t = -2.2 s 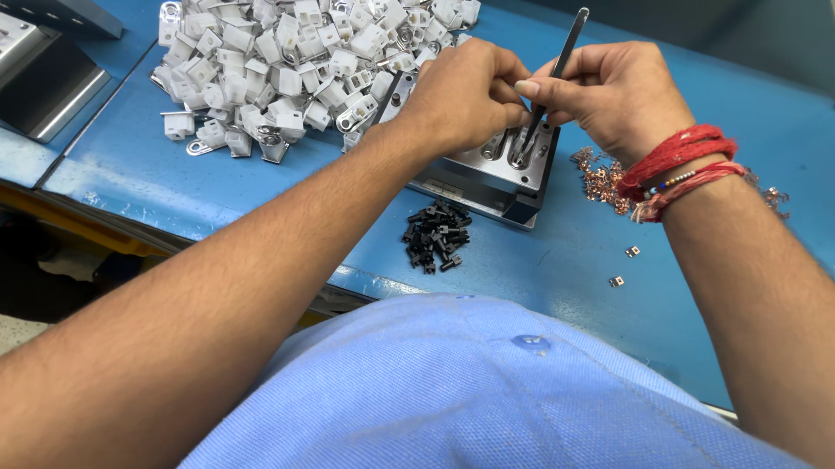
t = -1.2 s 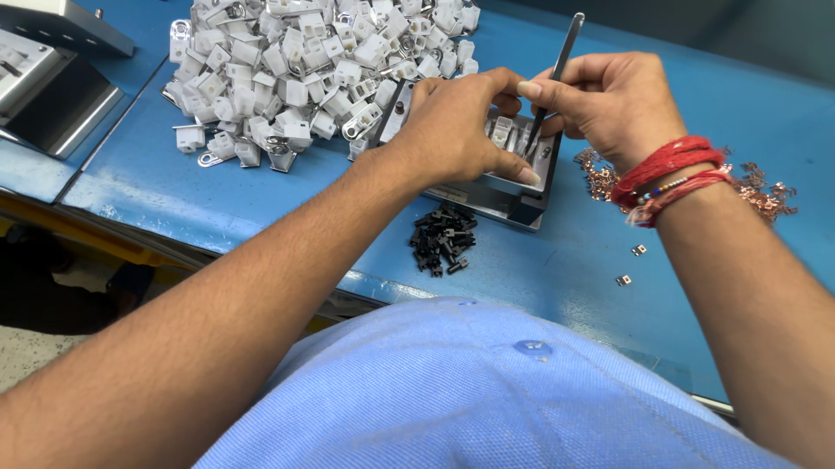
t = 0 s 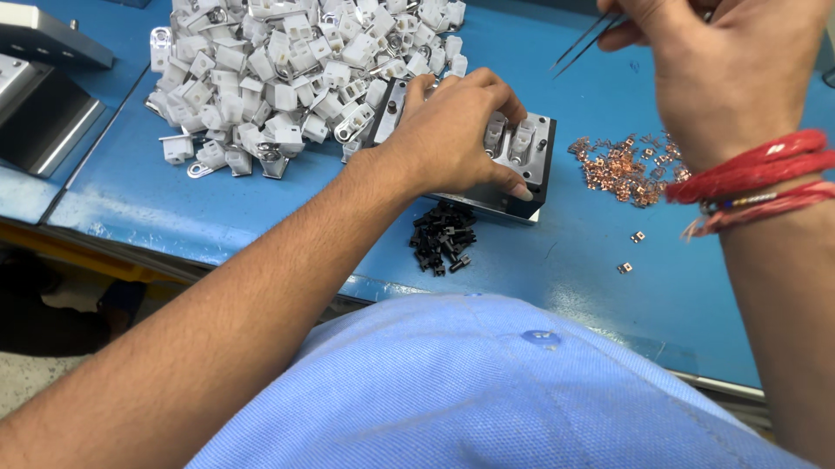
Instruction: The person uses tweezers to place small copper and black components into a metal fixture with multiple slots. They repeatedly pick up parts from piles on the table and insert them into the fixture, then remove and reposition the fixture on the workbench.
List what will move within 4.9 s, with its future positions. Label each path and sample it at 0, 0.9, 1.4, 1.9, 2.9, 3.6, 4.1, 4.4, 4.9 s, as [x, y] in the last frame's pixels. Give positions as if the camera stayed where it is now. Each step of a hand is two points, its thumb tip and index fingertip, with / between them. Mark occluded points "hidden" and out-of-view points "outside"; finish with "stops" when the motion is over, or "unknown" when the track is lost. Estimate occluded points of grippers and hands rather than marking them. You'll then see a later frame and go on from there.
black tweezers: [611, 18] [588, 57] [561, 73] [534, 43] [483, 60] [531, 82] [560, 95] [554, 101] [517, 92]
left hand: [521, 201]/[512, 121] [527, 195]/[519, 78] [532, 227]/[499, 155] [535, 245]/[498, 165] [530, 252]/[506, 169] [523, 227]/[468, 157] [468, 134]/[444, 165] [482, 141]/[461, 158] [90, 33]/[61, 2]
right hand: outside [572, 36]/[582, 32] [541, 72]/[550, 69] [544, 4]/[536, 10] [474, 25]/[478, 23] outside [546, 96]/[571, 141] [501, 152]/[556, 136] [467, 163]/[521, 132]

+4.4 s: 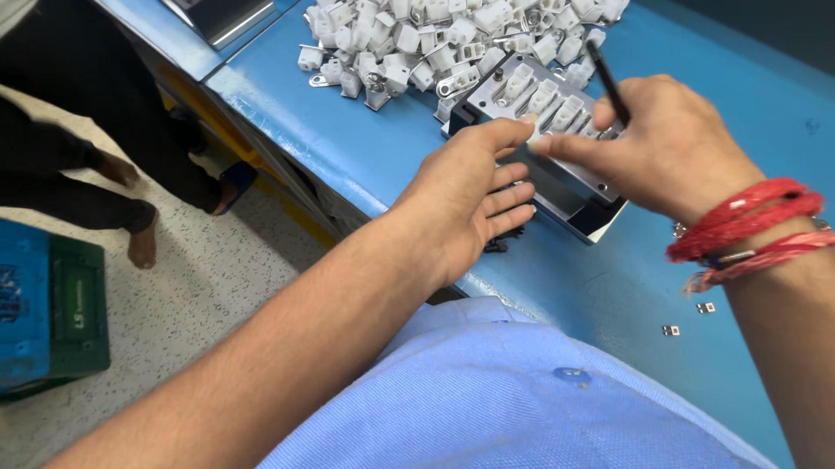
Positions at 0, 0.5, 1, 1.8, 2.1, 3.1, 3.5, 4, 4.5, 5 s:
black tweezers: [618, 104] [583, 86] [621, 106] [554, 74] [530, 176] [790, 366] [769, 373] [763, 366] [666, 343] [591, 295]
five-slot metal fixture plate: hidden hidden outside outside outside [460, 11] stops
small copper clip: [671, 330] [671, 330] [671, 330] [671, 330] [671, 330] [671, 330] [671, 330] [687, 337] hidden hidden
left hand: [520, 121]/[508, 142] outside outside unknown
right hand: [543, 143]/[612, 144] [509, 146]/[574, 130] [542, 134]/[593, 155] [508, 77]/[520, 111] [484, 166]/[490, 204] [704, 363]/[737, 367] [694, 374]/[706, 365] [680, 348]/[690, 346] [590, 334]/[611, 345] [519, 292]/[538, 293]

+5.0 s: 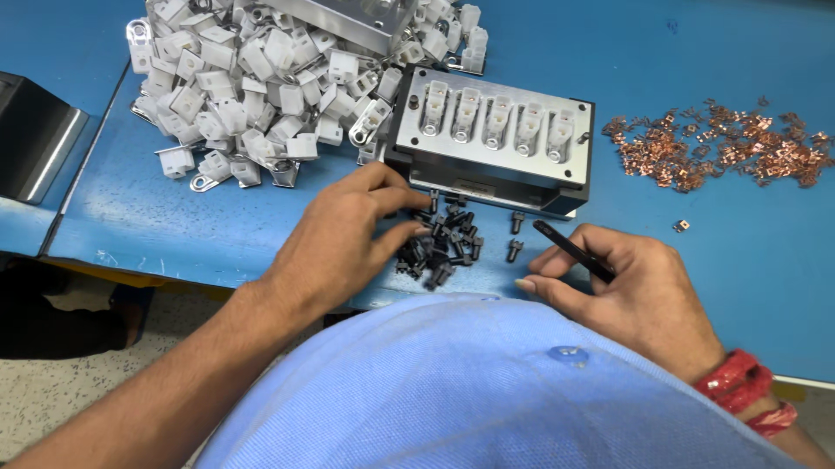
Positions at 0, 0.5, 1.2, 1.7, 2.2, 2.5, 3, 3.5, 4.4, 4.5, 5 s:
black tweezers: [590, 263] [546, 279] [635, 267] [633, 263] [628, 192] [628, 206] [682, 234] [702, 256] [420, 179] [381, 171] [291, 166]
five-slot metal fixture plate: [496, 126] [496, 126] [496, 126] [496, 126] [496, 126] [496, 126] [496, 126] [509, 102] outside outside outside
small copper clip: hidden hidden hidden hidden [537, 177] [560, 207] [592, 250] hidden hidden hidden hidden
small black pin: hidden hidden hidden [483, 266] [529, 177] [552, 209] [584, 255] [611, 283] [356, 217] [321, 209] [243, 204]
left hand: [416, 228]/[422, 200] [439, 262]/[442, 239] [488, 272]/[483, 253] [478, 281]/[471, 262] [511, 175]/[523, 197] [512, 196]/[524, 217] [545, 192]/[519, 194] [495, 112]/[492, 109] outside outside outside
right hand: [525, 287]/[540, 277] [494, 300]/[509, 297] [574, 292]/[590, 288] [569, 281]/[581, 275] [546, 200]/[558, 177] [542, 208]/[560, 175] [601, 280]/[603, 229] [620, 304]/[615, 255] [358, 231]/[371, 194] [319, 221]/[333, 185] [237, 217]/[257, 187]

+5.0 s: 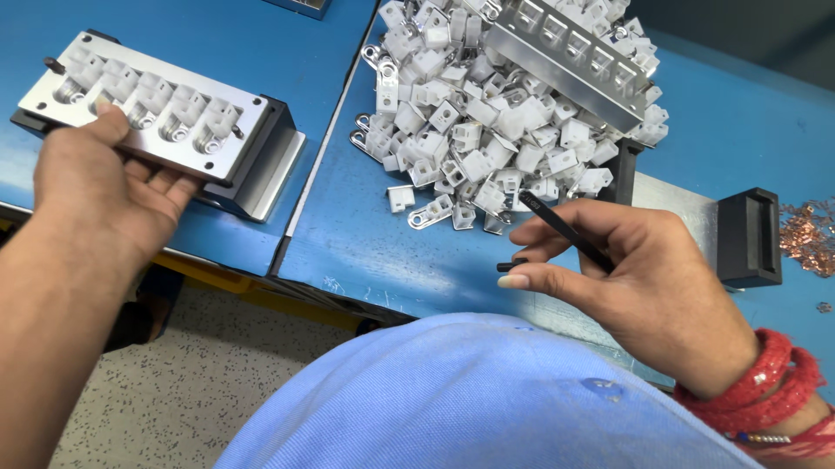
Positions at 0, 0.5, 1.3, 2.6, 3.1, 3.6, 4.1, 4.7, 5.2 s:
black tweezers: [584, 245] [562, 241] [547, 240] [571, 251] [639, 275] [767, 330] outside outside outside
five-slot metal fixture plate: [569, 61] [569, 61] [569, 61] [569, 61] [569, 61] [559, 70] [549, 66] [718, 215] [721, 217]
small black pin: [506, 267] [490, 263] [478, 265] [500, 277] [570, 301] [695, 347] [805, 363] [808, 365] [769, 359]
left hand: [112, 112]/[139, 107] [111, 110]/[132, 113] [107, 107]/[132, 115] [146, 129]/[164, 134] [154, 138]/[170, 147] [495, 90]/[483, 57] [501, 98]/[561, 29] [671, 258]/[696, 170] [653, 149]/[647, 113]
right hand: [512, 282]/[514, 251] [496, 280]/[499, 244] [480, 283]/[484, 247] [507, 293]/[504, 255] [586, 321]/[576, 285] [713, 365]/[703, 330] [822, 379]/[817, 352] [832, 380]/[822, 354] [785, 373]/[775, 347]

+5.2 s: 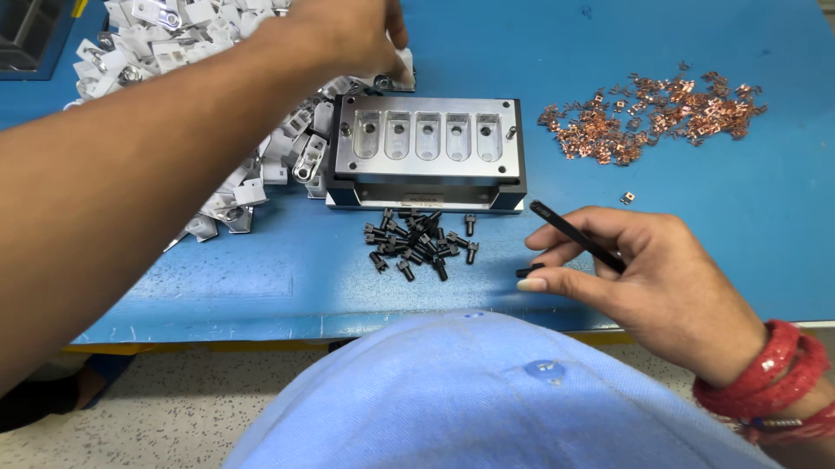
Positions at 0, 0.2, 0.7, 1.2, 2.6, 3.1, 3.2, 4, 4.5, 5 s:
black tweezers: [594, 248] [567, 250] [572, 142] [530, 182] [500, 183] [613, 144] [633, 160] [664, 202] [557, 203] [555, 196]
small copper clip: [628, 198] [628, 198] [628, 198] [628, 198] [628, 198] [628, 198] [628, 198] [625, 198] [502, 204] [527, 197]
small black pin: [526, 272] [501, 275] [470, 169] hidden hidden hidden hidden hidden hidden hidden
small black pin: hidden hidden hidden hidden hidden hidden hidden hidden [494, 206] [515, 199]
white plastic housing with metal tab: [403, 68] [401, 78] [364, 111] [443, 204] [416, 219] [361, 126] stops
left hand: [410, 82]/[395, 45] [402, 93]/[392, 67] [386, 120]/[368, 72] [445, 231]/[465, 187] [435, 230]/[445, 189] [374, 132]/[340, 69] [360, 148]/[336, 101] [503, 265]/[483, 258] [479, 201]/[488, 212] [500, 195]/[479, 175]
right hand: [535, 284]/[537, 257] [508, 289]/[511, 258] [485, 186]/[502, 154] [468, 224]/[482, 201] [467, 195]/[482, 167] [548, 155]/[570, 132] [593, 169]/[611, 151] [619, 207]/[636, 191] [506, 223]/[505, 193] [501, 215]/[510, 195]

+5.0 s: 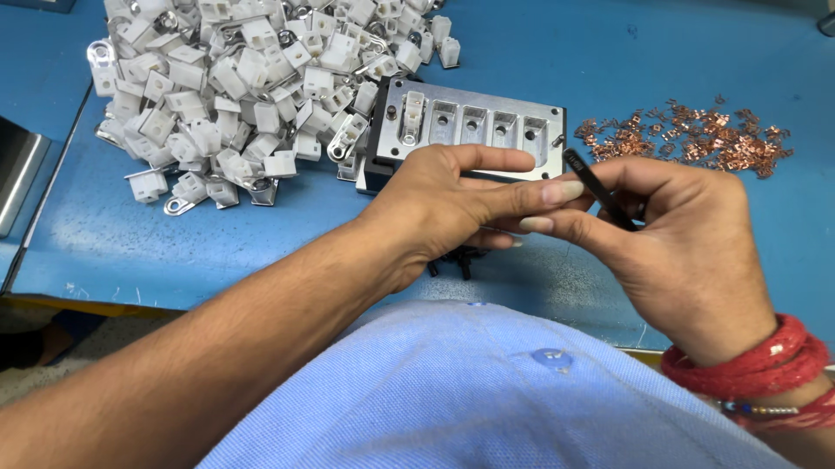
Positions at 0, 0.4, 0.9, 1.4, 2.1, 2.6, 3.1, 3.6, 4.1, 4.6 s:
black tweezers: [611, 203] [655, 208] [652, 237] [659, 159] [683, 176] [698, 167] [641, 182] [668, 143] [683, 203] [714, 175]
small copper clip: [580, 202] [600, 199] hidden hidden [519, 183] [523, 190] hidden hidden hidden hidden
small black pin: [564, 202] [582, 198] [577, 236] [575, 157] hidden hidden hidden hidden hidden hidden
white plastic housing with metal tab: [449, 52] [490, 52] [552, 52] [546, 156] [510, 186] [513, 193] [485, 193] [445, 103] [453, 112] [453, 112]
left hand: [561, 195]/[525, 175] [527, 65]/[511, 34] [550, 71]/[541, 45] [553, 171]/[557, 134] [528, 207]/[528, 174] [527, 218]/[529, 190] [500, 222]/[510, 184] [461, 114]/[446, 74] [469, 184]/[454, 177] [521, 226]/[482, 211]
right hand: [553, 217]/[562, 198] [585, 218]/[595, 204] [595, 245]/[590, 232] [589, 181]/[591, 164] [634, 196]/[649, 170] [656, 181]/[672, 169] [576, 193]/[595, 176] [627, 150]/[666, 127] [656, 201]/[674, 181] [694, 167]/[712, 155]

